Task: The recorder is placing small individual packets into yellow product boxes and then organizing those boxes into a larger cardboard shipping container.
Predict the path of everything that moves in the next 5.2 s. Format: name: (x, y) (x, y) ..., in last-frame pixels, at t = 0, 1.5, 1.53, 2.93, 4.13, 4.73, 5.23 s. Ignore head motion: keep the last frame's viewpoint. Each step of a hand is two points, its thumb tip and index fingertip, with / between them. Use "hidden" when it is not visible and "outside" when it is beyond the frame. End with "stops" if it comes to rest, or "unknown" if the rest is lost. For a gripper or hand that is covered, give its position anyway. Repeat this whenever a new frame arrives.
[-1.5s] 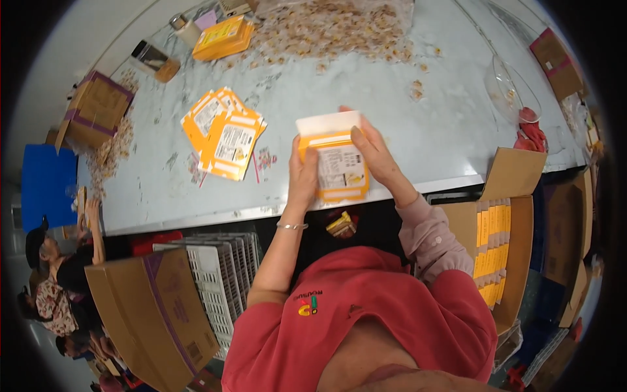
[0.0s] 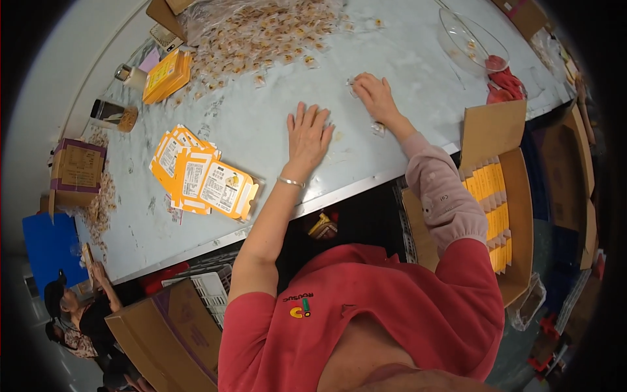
yellow product box: (228, 189) (269, 134) (265, 132) (304, 152) (329, 167) (421, 224) (466, 179)
bunch of small clear packets: (355, 90) (269, 119) (265, 119) hidden hidden hidden hidden
left hand: (335, 130)/(330, 112) (284, 154)/(251, 115) (283, 153)/(247, 115) (301, 168)/(283, 146) (326, 178)/(308, 146) (393, 226)/(396, 157) (211, 146)/(200, 138)
right hand: (358, 85)/(356, 81) (291, 135)/(269, 110) (287, 132)/(264, 107) (333, 131)/(317, 115) (343, 139)/(330, 113) (435, 235)/(439, 205) (470, 181)/(477, 173)

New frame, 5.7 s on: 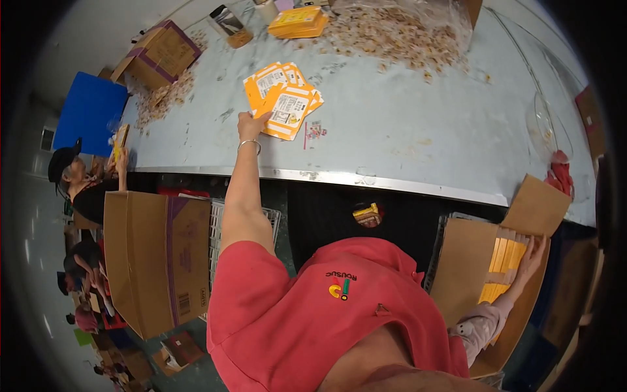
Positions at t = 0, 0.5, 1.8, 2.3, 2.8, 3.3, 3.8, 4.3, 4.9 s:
yellow product box: (287, 111) (334, 98) (358, 123) (380, 120) (378, 135) (358, 109) (318, 123) stops
bunch of small clear packets: hidden hidden hidden hidden hidden (423, 79) (438, 125) (435, 125) (405, 128)
left hand: (271, 112)/(250, 115) (301, 91)/(298, 96) (339, 100)/(340, 84) (374, 116)/(360, 96) (360, 111)/(369, 111) (339, 94)/(336, 87) (290, 140)/(274, 126) (432, 122)/(437, 109) (398, 122)/(405, 99)
right hand: (532, 239)/(542, 232) (379, 95)/(377, 67) (387, 109)/(387, 98) (402, 117)/(414, 106) (403, 105)/(396, 93) (402, 74)/(410, 62) (470, 115)/(468, 104) (439, 135)/(442, 120) (484, 127)/(481, 121)

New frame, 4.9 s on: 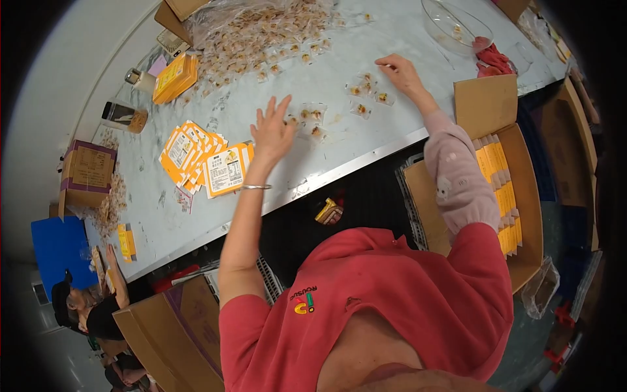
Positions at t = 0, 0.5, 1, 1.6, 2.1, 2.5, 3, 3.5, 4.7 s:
yellow product box: (228, 171) (240, 164) (282, 132) (271, 121) (302, 139) (310, 146) (307, 142) (317, 137) (493, 189)
left hand: (294, 122)/(287, 97) (239, 193)/(238, 141) (293, 157)/(276, 111) (293, 139)/(239, 117) (278, 122)/(279, 123) (311, 151)/(291, 131) (309, 151)/(292, 139) (324, 152)/(303, 136) (361, 159)/(360, 148)
right hand: (381, 67)/(375, 63) (355, 93)/(355, 70) (289, 104)/(289, 97) (289, 133)/(298, 96) (314, 110)/(315, 98) (327, 122)/(326, 111) (330, 141)/(325, 109) (344, 119)/(341, 92) (503, 183)/(504, 177)

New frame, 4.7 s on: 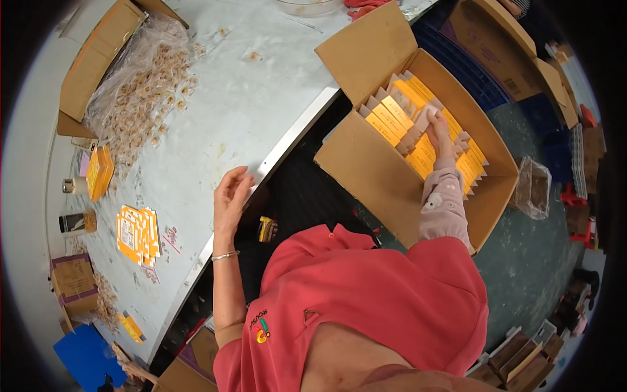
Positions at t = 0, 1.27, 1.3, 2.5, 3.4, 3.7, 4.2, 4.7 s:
yellow product box: (127, 231) (119, 252) (117, 250) (185, 201) (188, 207) (176, 204) (189, 202) (189, 212)
left hand: (248, 180)/(247, 169) (122, 263)/(124, 262) (118, 262)/(119, 261) (166, 210)/(171, 199) (152, 209)/(162, 196) (159, 207)/(146, 206) (185, 208)/(172, 204) (170, 217)/(172, 208)
right hand: (431, 111)/(429, 104) (426, 60)/(424, 64) (431, 53)/(428, 55) (147, 175)/(139, 164) (175, 179)/(189, 185) (172, 179)/(179, 171) (189, 181)/(181, 164) (172, 195)/(159, 168)

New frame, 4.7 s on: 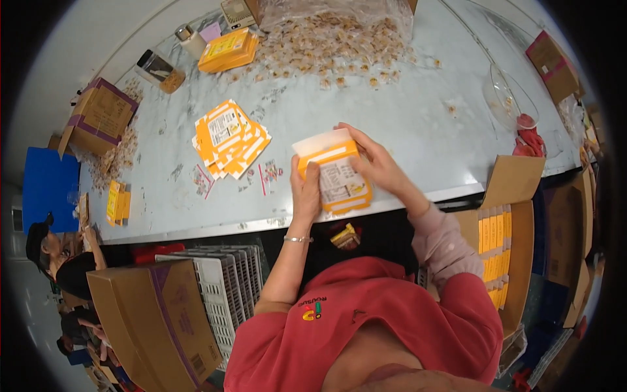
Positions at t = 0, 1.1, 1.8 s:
yellow product box: (335, 175) (263, 174) (263, 174)
bunch of small clear packets: hidden (370, 115) (360, 153)
left hand: (312, 162)/(312, 153) (317, 137)/(299, 112) (343, 137)/(342, 122)
right hand: (348, 152)/(347, 115) (376, 83)/(375, 71) (416, 120)/(413, 105)

